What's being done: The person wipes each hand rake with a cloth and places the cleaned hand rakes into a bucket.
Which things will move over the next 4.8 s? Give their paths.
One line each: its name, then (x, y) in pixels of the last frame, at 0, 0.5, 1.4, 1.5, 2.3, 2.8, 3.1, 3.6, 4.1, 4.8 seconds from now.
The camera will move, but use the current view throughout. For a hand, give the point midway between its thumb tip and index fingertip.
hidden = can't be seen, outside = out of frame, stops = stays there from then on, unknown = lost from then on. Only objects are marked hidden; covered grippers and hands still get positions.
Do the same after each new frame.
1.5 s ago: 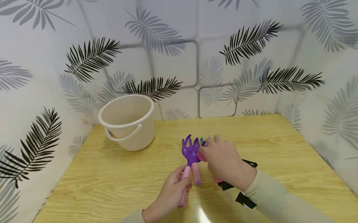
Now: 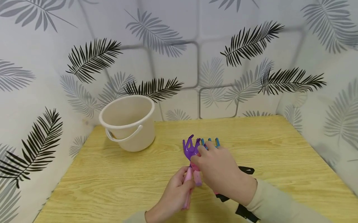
purple hand rake with pink handle: (190, 168) (195, 172) (197, 170) (196, 169) (199, 174) (194, 169) (195, 169) (196, 171) (192, 168) (193, 169)
pink cloth with black trim: (195, 167) (199, 153) (203, 150) (202, 150) (196, 151) (201, 161) (200, 162) (199, 166) (207, 157) (208, 156)
right hand: (200, 161) (202, 149) (205, 147) (205, 147) (201, 148) (206, 158) (205, 158) (202, 160) (211, 155) (211, 152)

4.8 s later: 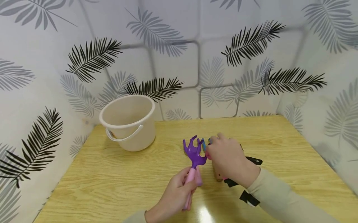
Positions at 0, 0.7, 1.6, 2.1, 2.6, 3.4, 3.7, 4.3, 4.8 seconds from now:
purple hand rake with pink handle: (193, 169) (193, 169) (196, 171) (199, 172) (193, 170) (195, 171) (195, 172) (198, 175) (194, 171)
pink cloth with black trim: (208, 155) (204, 163) (201, 160) (205, 153) (200, 151) (207, 162) (201, 166) (195, 153) (209, 161)
right hand: (212, 152) (207, 157) (205, 154) (209, 149) (203, 146) (210, 158) (207, 159) (198, 149) (212, 157)

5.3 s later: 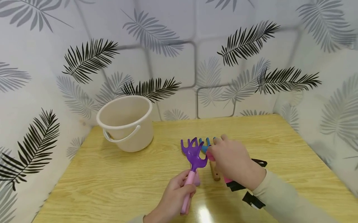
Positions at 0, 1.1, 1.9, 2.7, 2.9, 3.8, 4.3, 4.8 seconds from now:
purple hand rake with pink handle: (192, 172) (195, 175) (197, 175) (194, 173) (194, 173) (198, 174) (200, 176) (197, 175)
pink cloth with black trim: (211, 155) (202, 161) (198, 161) (208, 165) (207, 166) (202, 166) (207, 166) (201, 168)
left hand: (196, 172) (199, 177) (199, 174) (198, 174) (198, 174) stops
right hand: (214, 154) (206, 154) (201, 154) (209, 161) (210, 161) (205, 158) (209, 164) (204, 160)

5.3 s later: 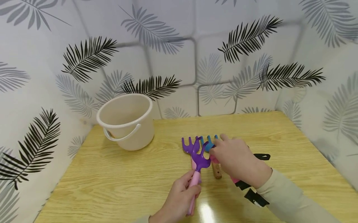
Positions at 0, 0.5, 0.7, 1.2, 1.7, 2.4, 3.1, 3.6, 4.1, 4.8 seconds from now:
purple hand rake with pink handle: (197, 172) (193, 169) (192, 169) (190, 164) (190, 165) (190, 166) (189, 167) (194, 171) (193, 170) (194, 174)
pink cloth with black trim: (214, 159) (209, 163) (203, 169) (218, 160) (214, 158) (200, 164) (198, 158) (218, 163) (200, 159) (197, 156)
left hand: (200, 173) (197, 169) (196, 168) (193, 164) (190, 162) (191, 163) (190, 165) (196, 168) (195, 168) (196, 173)
right hand: (216, 154) (210, 155) (205, 160) (208, 147) (205, 144) (195, 153) (198, 151) (208, 140) (204, 152) (199, 154)

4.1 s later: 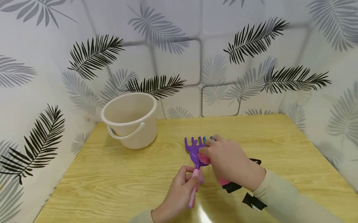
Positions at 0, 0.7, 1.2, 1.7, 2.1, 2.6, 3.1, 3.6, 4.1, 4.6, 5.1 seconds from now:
pink cloth with black trim: (204, 159) (201, 156) (198, 166) (201, 153) (197, 157) (198, 171) (199, 167) (201, 163) (201, 165) (206, 158) (219, 167)
right hand: (208, 152) (203, 154) (203, 159) (203, 148) (200, 151) (200, 162) (192, 150) (204, 156) (204, 158) (206, 152) (212, 147)

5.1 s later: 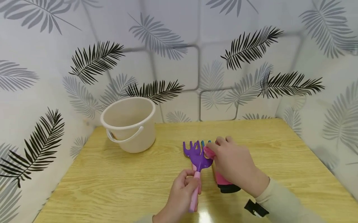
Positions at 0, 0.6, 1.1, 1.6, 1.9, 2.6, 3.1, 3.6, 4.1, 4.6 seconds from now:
purple hand rake with pink handle: (197, 173) (194, 170) (196, 173) (200, 175) (197, 175) (199, 177) (198, 174) (197, 182) (192, 175) (194, 168)
pink cloth with black trim: (217, 170) (207, 170) (206, 159) (220, 169) (200, 162) (198, 162) (195, 155) (215, 189) (191, 167) (211, 169)
left hand: (199, 171) (195, 167) (198, 171) (202, 172) (199, 172) (200, 173) (200, 172) (200, 173) (194, 169) (194, 166)
right hand: (210, 150) (202, 157) (207, 153) (209, 145) (202, 156) (201, 157) (199, 151) (196, 164) (193, 161) (201, 148)

